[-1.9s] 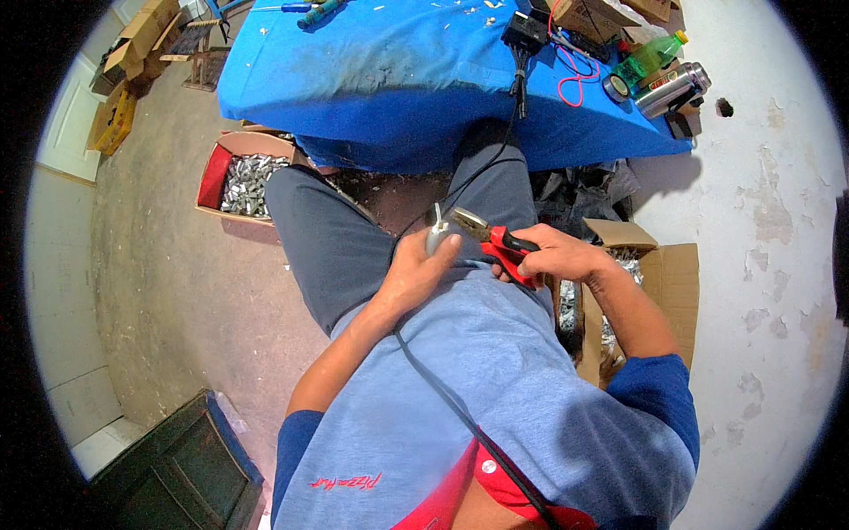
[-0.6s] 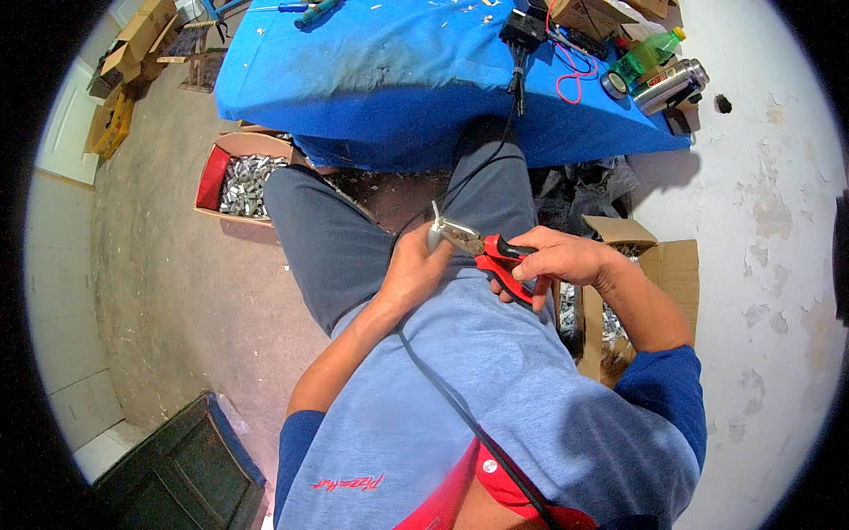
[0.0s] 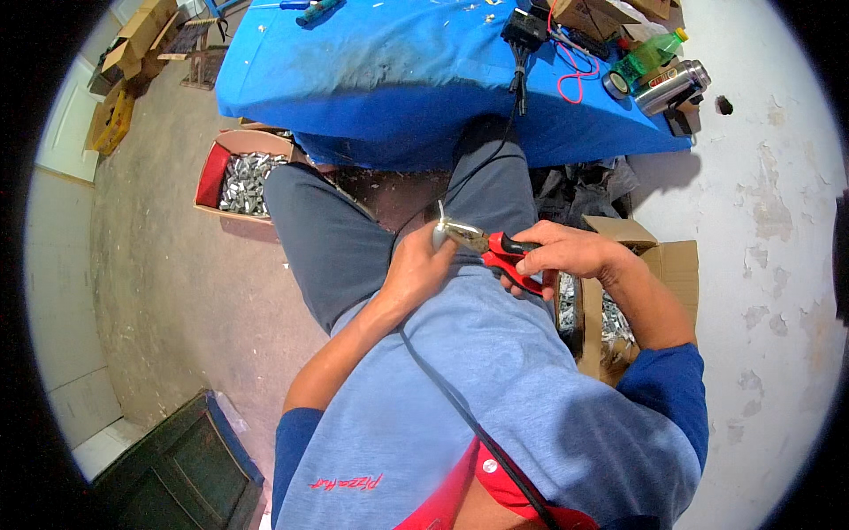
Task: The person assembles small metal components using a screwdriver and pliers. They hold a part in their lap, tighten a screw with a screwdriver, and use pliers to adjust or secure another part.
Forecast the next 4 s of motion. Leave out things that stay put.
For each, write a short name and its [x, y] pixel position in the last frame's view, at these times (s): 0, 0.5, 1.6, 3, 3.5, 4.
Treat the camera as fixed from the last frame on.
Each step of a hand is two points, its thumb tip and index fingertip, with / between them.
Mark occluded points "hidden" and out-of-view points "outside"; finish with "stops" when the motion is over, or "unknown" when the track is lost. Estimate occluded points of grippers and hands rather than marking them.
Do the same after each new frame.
red and black pliers: [494, 246] [496, 249] [443, 198] [454, 180] [480, 175] [497, 232]
left hand: [453, 239]/[452, 235] [454, 243]/[452, 239] [457, 249]/[451, 248] [463, 236]/[456, 245] [452, 230]/[438, 243] [449, 228]/[434, 236]
right hand: [519, 270]/[507, 277] [521, 263]/[504, 274] [453, 226]/[441, 214] [457, 218]/[438, 193] [481, 210]/[466, 190] [522, 263]/[512, 231]

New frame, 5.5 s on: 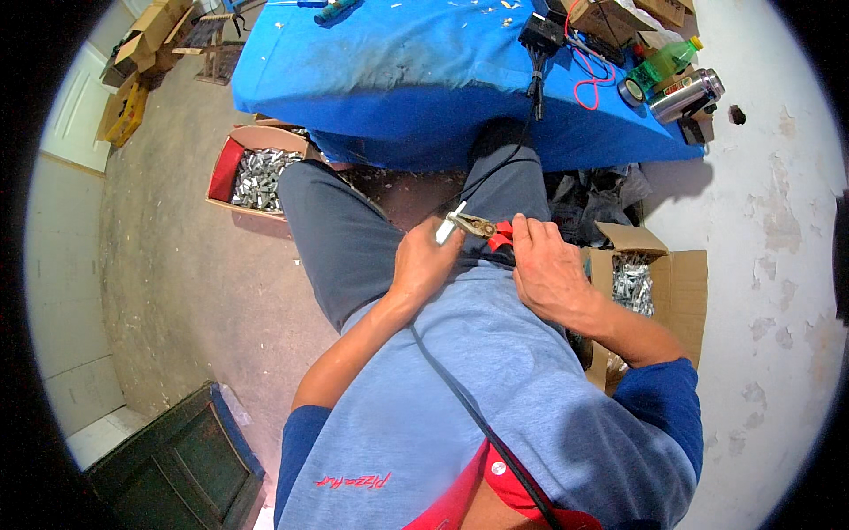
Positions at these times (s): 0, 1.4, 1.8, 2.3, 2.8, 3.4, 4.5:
red and black pliers: [497, 235] [489, 232] [487, 249] [490, 263] [493, 250] [494, 246] [434, 184]
left hand: [460, 232]/[449, 230] [462, 237]/[460, 237] [454, 225]/[442, 240] [479, 214]/[464, 240] [463, 216]/[453, 236] [457, 220]/[448, 230] [471, 240]/[454, 256]
right hand: [525, 259]/[523, 219] [517, 240]/[509, 220] [515, 281]/[496, 271] [525, 291]/[487, 296] [514, 291]/[498, 284] [517, 268]/[501, 271] [442, 222]/[430, 203]

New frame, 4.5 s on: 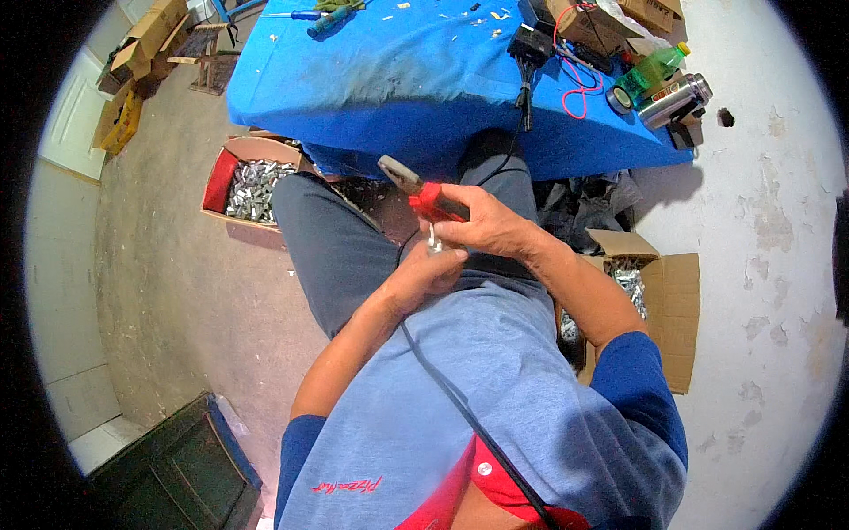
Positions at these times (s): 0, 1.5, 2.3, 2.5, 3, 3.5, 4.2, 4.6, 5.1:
red and black pliers: [424, 196] [426, 195] [477, 233] [476, 240] stops
left hand: [461, 251]/[445, 266] [459, 250]/[445, 261] [451, 237]/[446, 254] [448, 239]/[453, 248] [449, 245]/[456, 244] [447, 246]/[453, 248] [445, 240]/[454, 241] stops
right hand: [433, 234]/[421, 215] [435, 227]/[430, 211] [507, 263]/[485, 222] [507, 269]/[488, 224] [504, 272]/[488, 222] [507, 276]/[492, 230] stops

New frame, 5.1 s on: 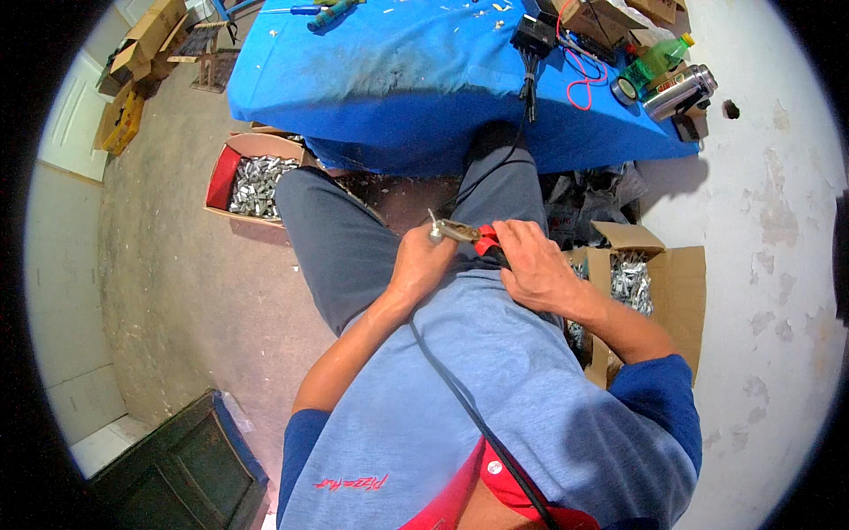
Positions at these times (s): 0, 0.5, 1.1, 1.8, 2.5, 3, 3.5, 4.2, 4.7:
small silver metal part: [435, 231] [441, 234] [436, 240] [437, 243] [433, 239] [433, 239] [431, 243] stops
left hand: [449, 236]/[458, 233] [451, 241]/[460, 240] [448, 249]/[445, 257] [458, 246]/[456, 258] [453, 244]/[464, 244] [451, 246]/[460, 250] [448, 252]/[451, 259] [451, 245]/[437, 265] [451, 246]/[453, 254]
right hand: [508, 269]/[503, 224] [509, 267]/[499, 230] [500, 275]/[488, 243] [507, 266]/[493, 230] [506, 265]/[490, 227] [500, 264]/[485, 233] [495, 268]/[482, 240] [500, 263]/[486, 243] [499, 263]/[483, 225]

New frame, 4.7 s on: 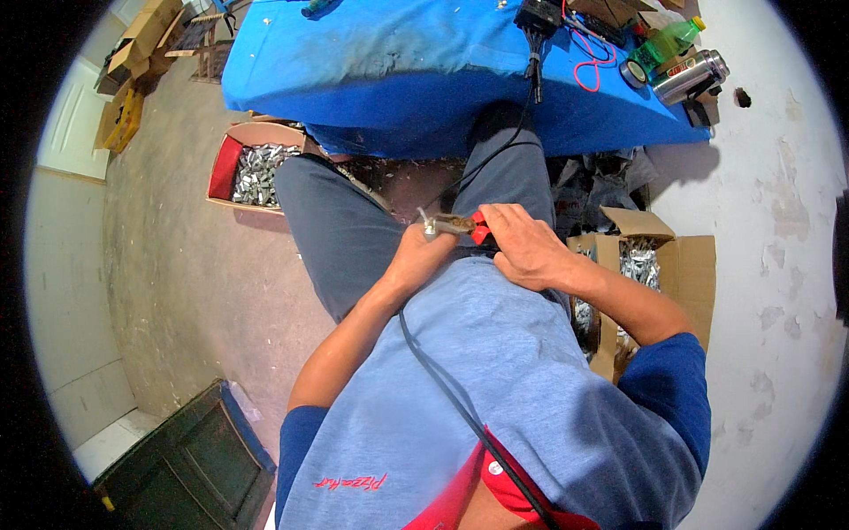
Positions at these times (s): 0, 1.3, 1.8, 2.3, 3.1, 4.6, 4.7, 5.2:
red and black pliers: [478, 227] [476, 231] [475, 231] [474, 231] [472, 234] [479, 33] stops
small silver metal part: [430, 228] [432, 233] [431, 233] [430, 232] [428, 234] [421, 217] [424, 211] [415, 210]
left hand: [455, 233]/[457, 241] [449, 240]/[455, 236] [450, 239]/[452, 241] [449, 239]/[450, 240] [449, 245]/[454, 240] [451, 210]/[450, 225] [452, 208]/[448, 226] [442, 204]/[445, 214]
right hand: [505, 250]/[488, 211] [502, 249]/[490, 221] [501, 249]/[490, 223] [498, 249]/[489, 226] [494, 248]/[478, 224] [435, 221]/[431, 217] [440, 211]/[438, 211] [425, 211]/[418, 204]

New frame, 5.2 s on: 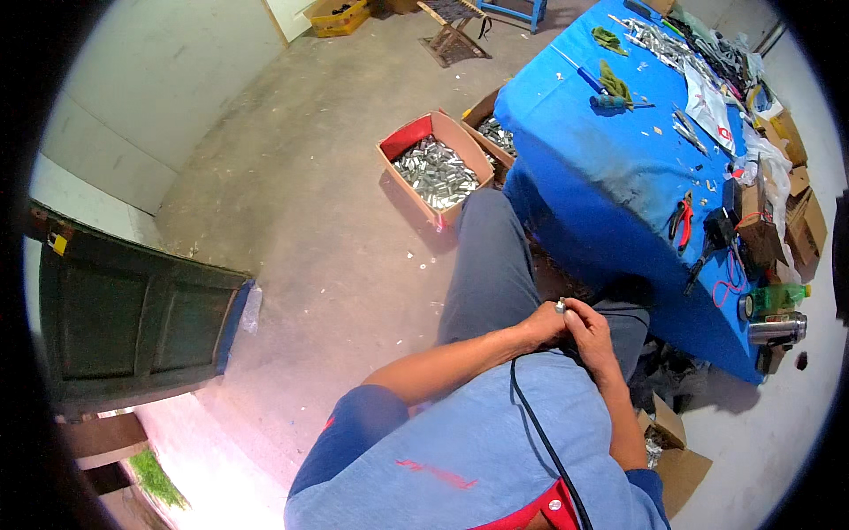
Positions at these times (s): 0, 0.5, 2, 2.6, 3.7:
left hand: [581, 316]/[576, 324] [583, 330]/[580, 332] [561, 305]/[560, 314] [535, 256]/[575, 294] [556, 280]/[567, 294]
right hand: [571, 313]/[566, 303] [571, 300]/[572, 301] [548, 291]/[540, 295] [607, 293]/[563, 293] [556, 294]/[559, 294]

